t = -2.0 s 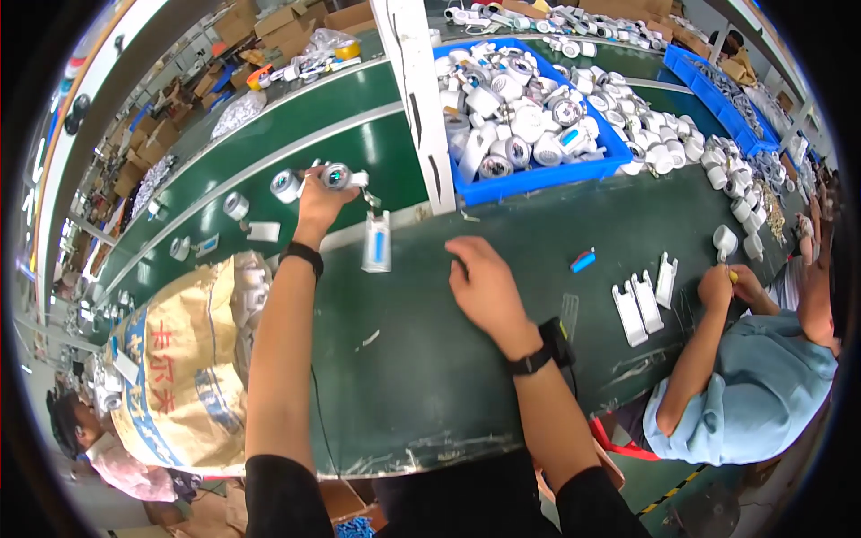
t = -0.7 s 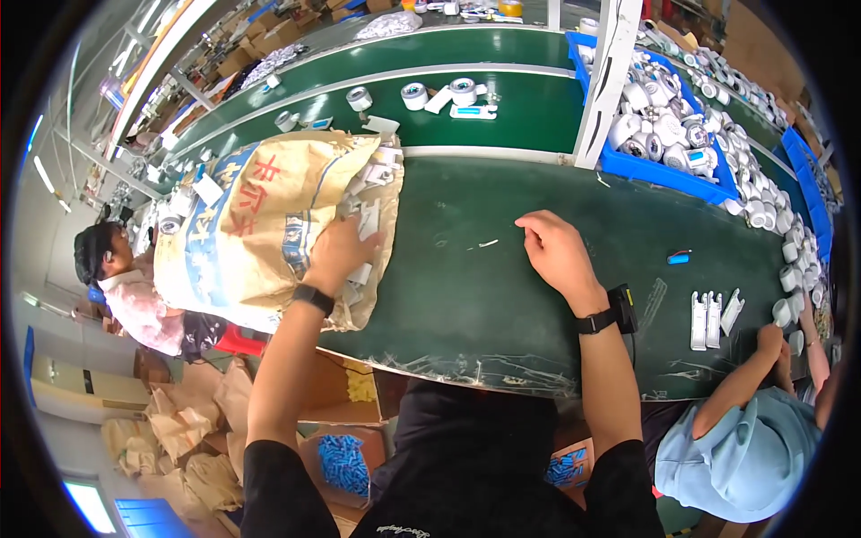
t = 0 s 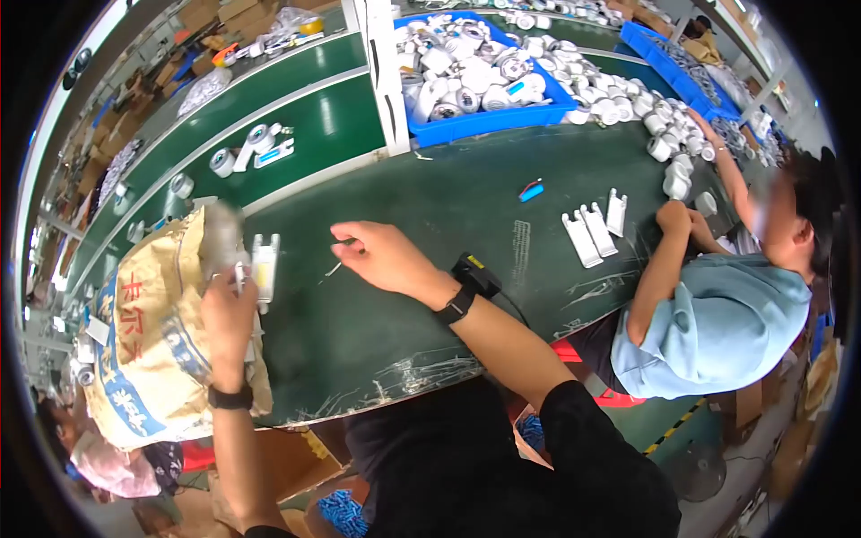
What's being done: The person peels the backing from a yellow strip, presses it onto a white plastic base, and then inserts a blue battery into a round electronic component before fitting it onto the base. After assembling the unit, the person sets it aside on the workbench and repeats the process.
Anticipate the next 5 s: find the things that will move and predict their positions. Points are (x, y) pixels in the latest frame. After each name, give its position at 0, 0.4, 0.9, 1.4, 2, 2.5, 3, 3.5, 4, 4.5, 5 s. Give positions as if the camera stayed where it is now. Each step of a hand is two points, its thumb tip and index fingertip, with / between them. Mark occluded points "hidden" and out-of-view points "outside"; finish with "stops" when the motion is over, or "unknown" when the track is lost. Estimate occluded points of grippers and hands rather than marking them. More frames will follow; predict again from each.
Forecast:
white plastic base: (265, 266) (351, 255) (337, 256) (354, 232) (349, 232) (351, 234) (463, 259) (548, 248) stops
white plastic base: hidden (319, 279) (252, 295) (252, 295) (252, 295) (252, 295) (252, 295) (252, 295) (252, 295) (245, 297) (372, 336)
white plastic base: hidden (319, 309) (264, 276) stops
yellow backing strip: (264, 273) (301, 265) (356, 253) (369, 237) (367, 239) (367, 240) (484, 256) (499, 301) hidden hidden hidden
left hand: (247, 278)/(237, 271) (315, 274)/(308, 270) (329, 241)/(361, 233) (350, 220)/(368, 201) (347, 222)/(366, 201) (348, 225)/(364, 202) (446, 249)/(452, 245) (479, 270)/(474, 261) (274, 457)/(254, 447) (323, 459)/(328, 446) (351, 334)/(401, 323)
right hand: (336, 253)/(337, 231) (347, 259)/(350, 252) (356, 255)/(362, 244) (377, 258)/(374, 248) (380, 256)/(375, 244) (376, 256)/(373, 246) (497, 276)/(500, 266) (510, 309)/(506, 304) (358, 310)/(355, 294) (264, 302)/(252, 288) (406, 337)/(375, 339)

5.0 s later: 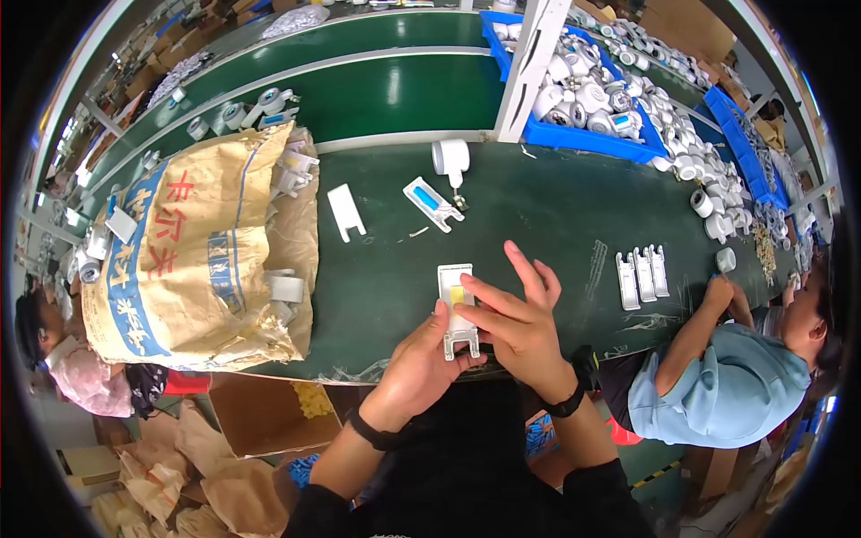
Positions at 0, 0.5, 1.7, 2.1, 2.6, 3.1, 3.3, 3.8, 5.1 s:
white plastic base: (457, 309) (455, 294) (488, 295) (601, 278) (627, 280) stops
white plastic base: (346, 213) (346, 213) (346, 213) (346, 213) (346, 213) (344, 209) (359, 214) (439, 331) (455, 317)
yellow backing strip: (457, 299) (455, 287) (579, 279) (552, 348) (459, 365) hidden hidden hidden hidden
left hand: (436, 301)/(481, 304) (430, 291)/(463, 282) (480, 282)/(483, 288) (604, 281)/(604, 257) (456, 372)/(462, 344) (279, 427)/(275, 413) (280, 425)/(273, 395) (324, 422)/(333, 375) (433, 289)/(450, 263)
right hand: (488, 319)/(460, 313) (471, 318)/(466, 306) (587, 297)/(592, 289) (564, 358)/(570, 350) (471, 373)/(471, 360) (344, 233)/(351, 204) (369, 236)/(368, 211) (454, 299)/(451, 299) (534, 315)/(542, 306)

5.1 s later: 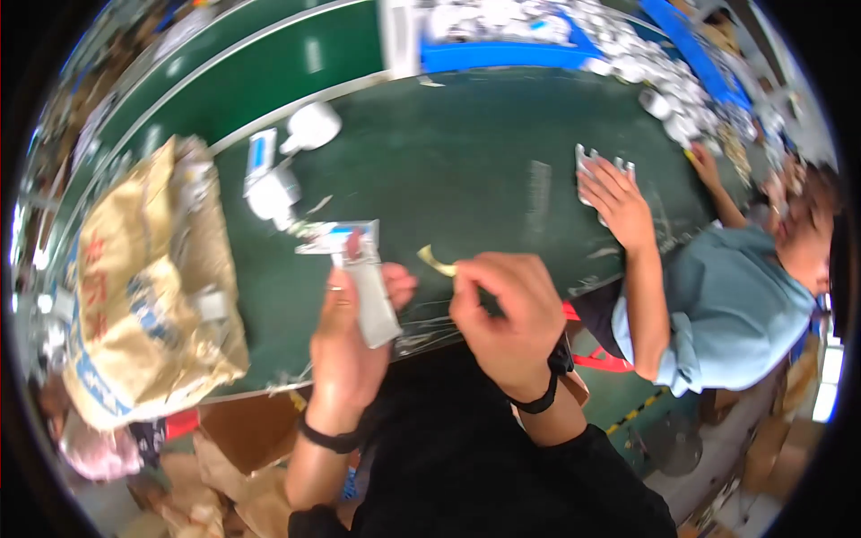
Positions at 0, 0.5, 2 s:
white plastic base: (370, 296) (575, 153) (551, 193)
yellow backing strip: (435, 261) (575, 239) hidden
left hand: (338, 269)/(361, 231) (582, 151)/(567, 139) (278, 218)/(259, 195)
right hand: (469, 272)/(472, 261) (579, 249)/(584, 241) (298, 235)/(272, 186)

